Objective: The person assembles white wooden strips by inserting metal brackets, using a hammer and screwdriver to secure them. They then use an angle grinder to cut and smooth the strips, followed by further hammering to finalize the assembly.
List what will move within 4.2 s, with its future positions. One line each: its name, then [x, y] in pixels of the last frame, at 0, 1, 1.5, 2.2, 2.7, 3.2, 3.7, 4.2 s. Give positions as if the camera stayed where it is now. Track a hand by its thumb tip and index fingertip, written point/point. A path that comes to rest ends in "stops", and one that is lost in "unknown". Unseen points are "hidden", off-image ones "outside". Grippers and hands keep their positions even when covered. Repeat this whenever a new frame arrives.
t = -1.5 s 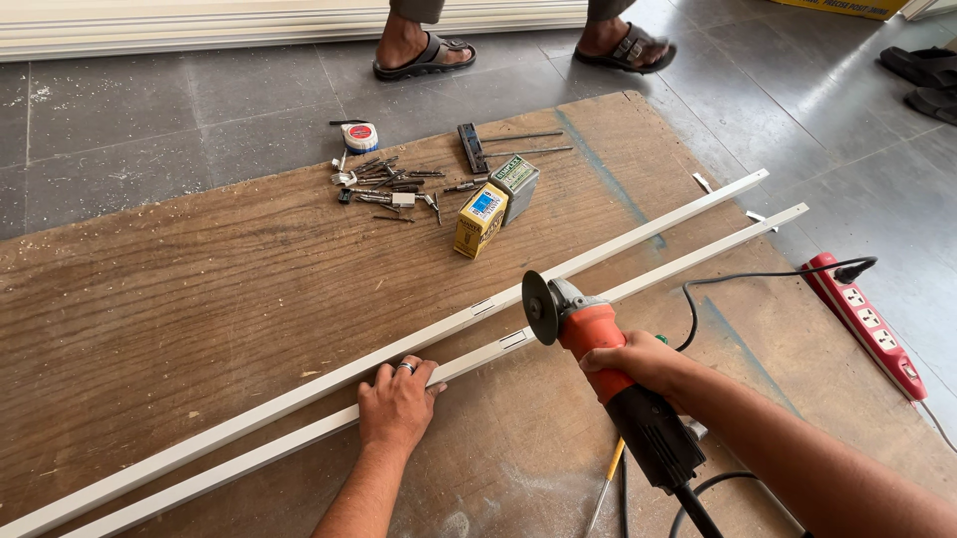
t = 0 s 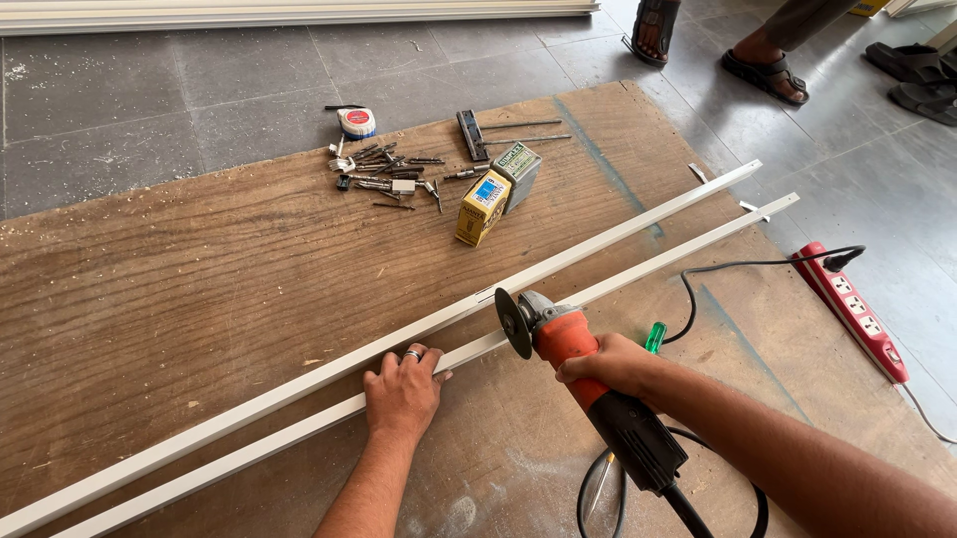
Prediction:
orange and black angle grinder: [594, 387] [598, 386] [615, 348] [576, 319] stops
left hand: [447, 379]/[433, 355] [448, 380]/[438, 357] [442, 328]/[413, 296] [433, 329]/[424, 309] stops
right hand: [564, 378]/[582, 368] [567, 381]/[574, 374] [587, 340]/[593, 338] [550, 313]/[556, 309] stops

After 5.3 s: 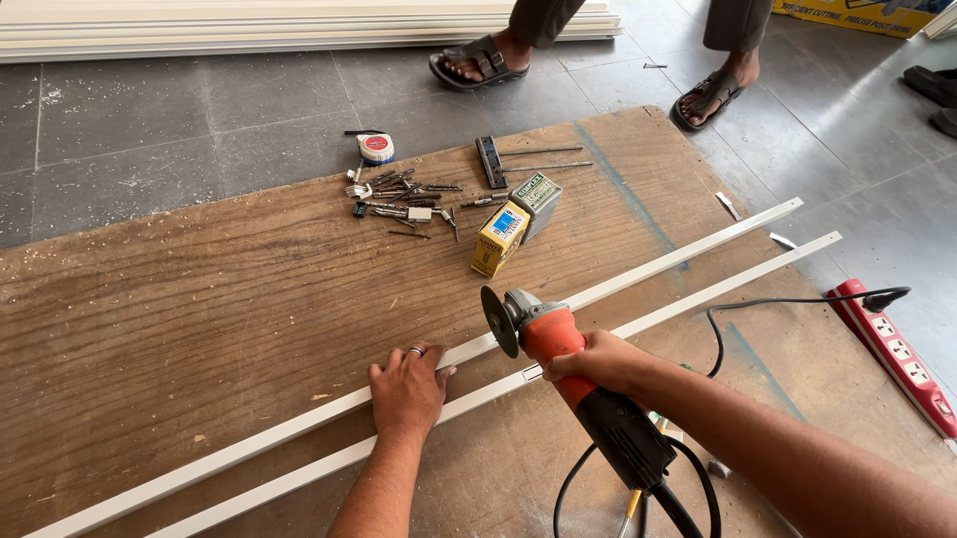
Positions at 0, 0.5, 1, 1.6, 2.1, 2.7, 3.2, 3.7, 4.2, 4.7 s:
orange and black angle grinder: [579, 381] [577, 380] [577, 382] [573, 379] [574, 380] [573, 382] [572, 381] [577, 393] [672, 427] [725, 522]
left hand: [449, 372]/[440, 352] [449, 370]/[437, 355] [447, 372]/[439, 353] [449, 370]/[441, 348] [450, 370]/[442, 350] [449, 371]/[441, 350] [450, 373]/[443, 350] [452, 373]/[444, 351] [562, 429]/[545, 419] outside
right hand: [551, 374]/[560, 366] [551, 376]/[560, 366] [550, 376]/[559, 369] [546, 373]/[557, 368] [549, 376]/[564, 366] [547, 376]/[556, 369] [547, 378]/[565, 367] [554, 388]/[564, 381] [709, 366]/[644, 384] [799, 487]/[707, 476]

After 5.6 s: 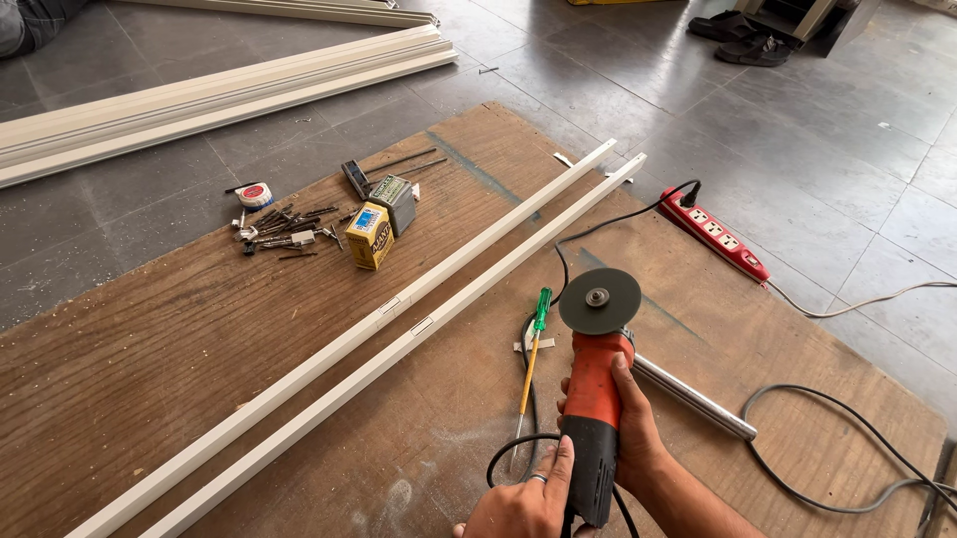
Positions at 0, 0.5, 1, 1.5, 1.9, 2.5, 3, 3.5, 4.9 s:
orange and black angle grinder: [594, 398] [679, 447] outside outside outside hidden hidden hidden hidden
long white strip: [402, 344] [402, 344] [402, 344] [402, 344] [402, 344] [398, 345] [420, 410] [436, 451] [463, 286]
long white strip: [374, 321] [374, 321] [374, 321] [374, 321] [374, 321] [386, 341] [405, 410] [421, 453] [454, 283]
green-handled screwdriver: [531, 365] [531, 365] [531, 365] [531, 365] [531, 365] [542, 366] [548, 369] [525, 353] [487, 323]
left hand: [560, 490]/[563, 435] outside/[628, 511] outside/[628, 481] [612, 522]/[591, 467] [476, 439]/[455, 400] [333, 410]/[309, 385] [363, 520]/[348, 487] outside/[364, 520] [500, 319]/[479, 354]
right hand: [620, 354]/[577, 370] [668, 426]/[654, 436] outside outside outside [524, 407]/[548, 395] [538, 407]/[551, 410] [517, 387]/[518, 383] [452, 415]/[456, 398]

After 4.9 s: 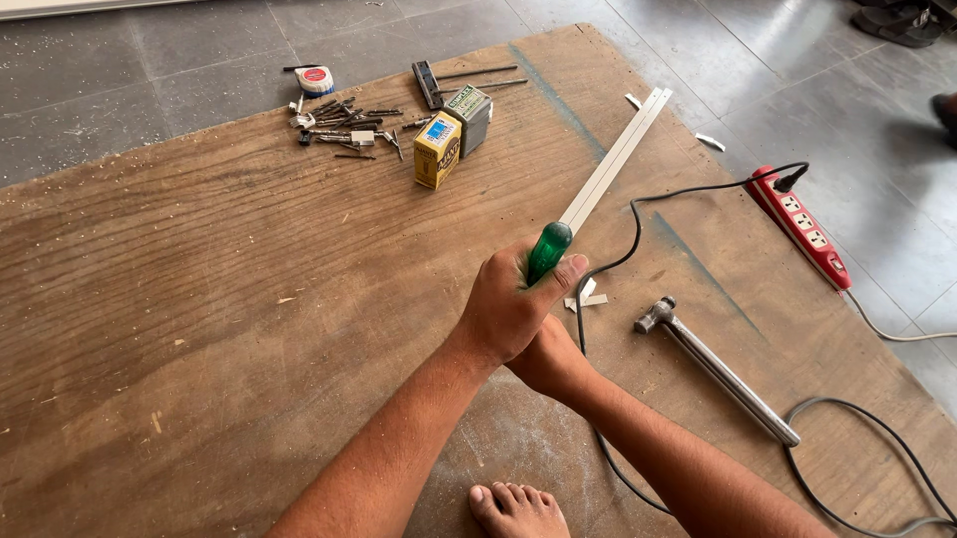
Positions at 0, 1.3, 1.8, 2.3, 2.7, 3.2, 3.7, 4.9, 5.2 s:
green-handled screwdriver: [544, 263] [537, 288] [512, 285] [526, 297] [537, 300] [511, 277] [503, 271] [524, 303] [512, 296]
steel ball-peen hammer: [713, 368] [678, 386] [788, 234] [699, 274] [704, 277] [772, 256] [712, 268] [820, 202] [815, 213]
left hand: [580, 261]/[547, 293] [582, 280]/[548, 319] [546, 278]/[526, 319] [558, 281]/[534, 319] [571, 286]/[553, 314] [540, 266]/[526, 308] [533, 261]/[528, 293] [549, 290]/[539, 317] [544, 287]/[527, 318]
right hand: [489, 346]/[497, 331] [661, 377]/[667, 369] [701, 256]/[725, 242] [702, 255]/[710, 259] [703, 260]/[710, 257] [720, 269]/[747, 271] [667, 289]/[690, 273] [707, 241]/[728, 215] [744, 233]/[777, 249]

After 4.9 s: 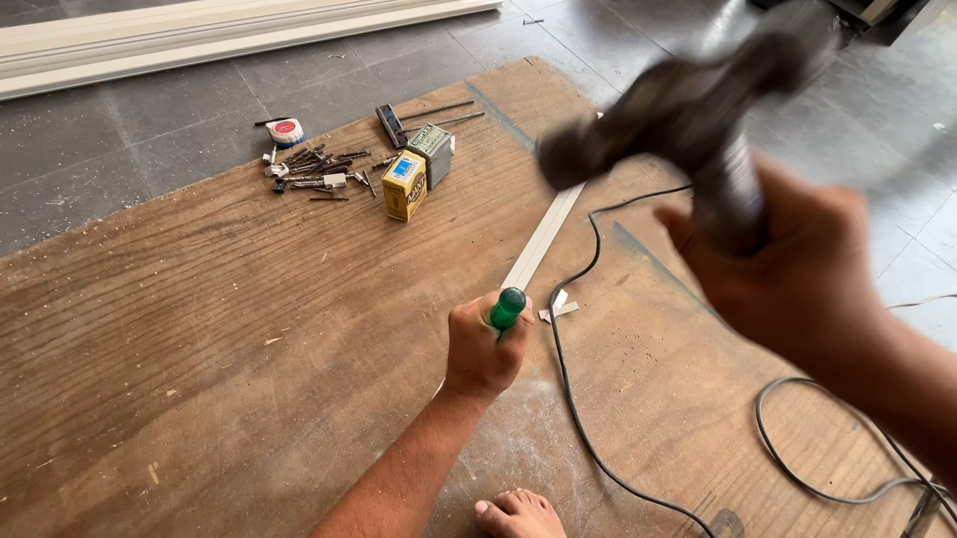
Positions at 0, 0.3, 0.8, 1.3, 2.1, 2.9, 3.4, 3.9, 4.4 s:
green-handled screwdriver: [505, 314] [495, 309] [498, 316] [476, 307] [466, 310] [470, 306] [456, 337] [464, 322] [473, 299]
steel ball-peen hammer: [728, 191] [722, 199] [711, 181] [640, 264] [686, 226] [653, 245] [652, 241] [599, 254] [625, 257]
left hand: [524, 298]/[519, 324] [520, 296]/[508, 327] [518, 295]/[507, 329] [507, 294]/[499, 332] [494, 289]/[489, 329] [493, 290]/[485, 330] [480, 312]/[473, 352] [490, 304]/[487, 336] [495, 285]/[488, 322]
right hand: [651, 236]/[667, 211] [681, 226]/[711, 236] [656, 245]/[672, 271] [655, 255]/[664, 266] [688, 247]/[696, 251] [662, 265]/[676, 274] [653, 250]/[678, 263] [573, 253]/[589, 250] [652, 268]/[664, 272]

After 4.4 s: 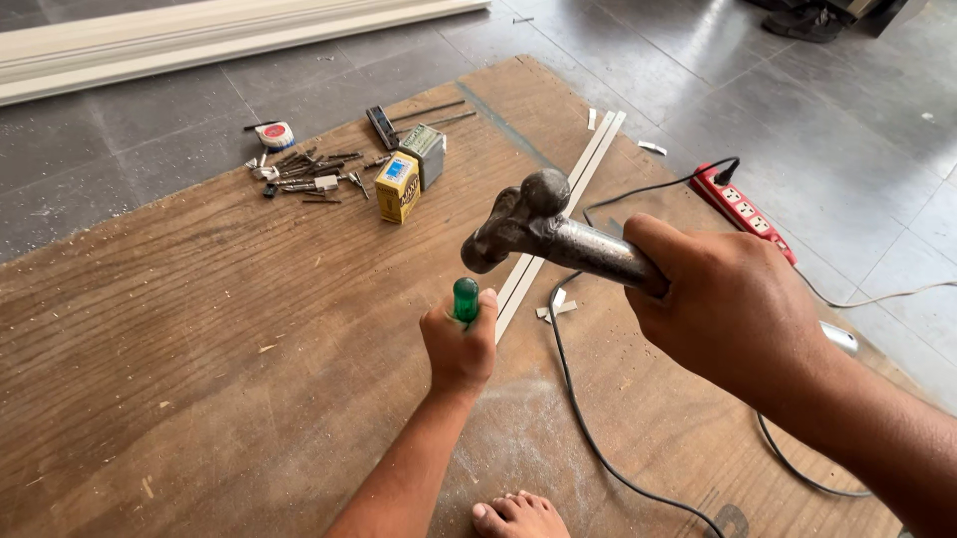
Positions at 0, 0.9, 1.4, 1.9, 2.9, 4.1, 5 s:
long white strip: [508, 312] [508, 312] [508, 312] [508, 312] [508, 312] [508, 312] [467, 392]
long white strip: [502, 297] [502, 297] [502, 297] [502, 297] [502, 297] [502, 297] [456, 387]
green-handled screwdriver: [465, 306] [438, 313] [457, 311] [474, 327] [460, 329] [455, 339] [587, 360]
steel ball-peen hammer: [619, 263] [612, 295] [642, 231] [674, 185] [686, 204] [647, 274] [659, 405]
left hand: [488, 292]/[481, 329] [464, 294]/[460, 335] [480, 296]/[477, 338] [494, 313]/[484, 350] [482, 312]/[474, 351] [477, 319]/[468, 356] [494, 392]/[458, 361]
right hand: [646, 274]/[658, 278] [631, 298]/[641, 302] [637, 256]/[660, 264] [626, 229]/[638, 245] [651, 211]/[665, 219] [612, 250]/[617, 262] [634, 380]/[647, 396]

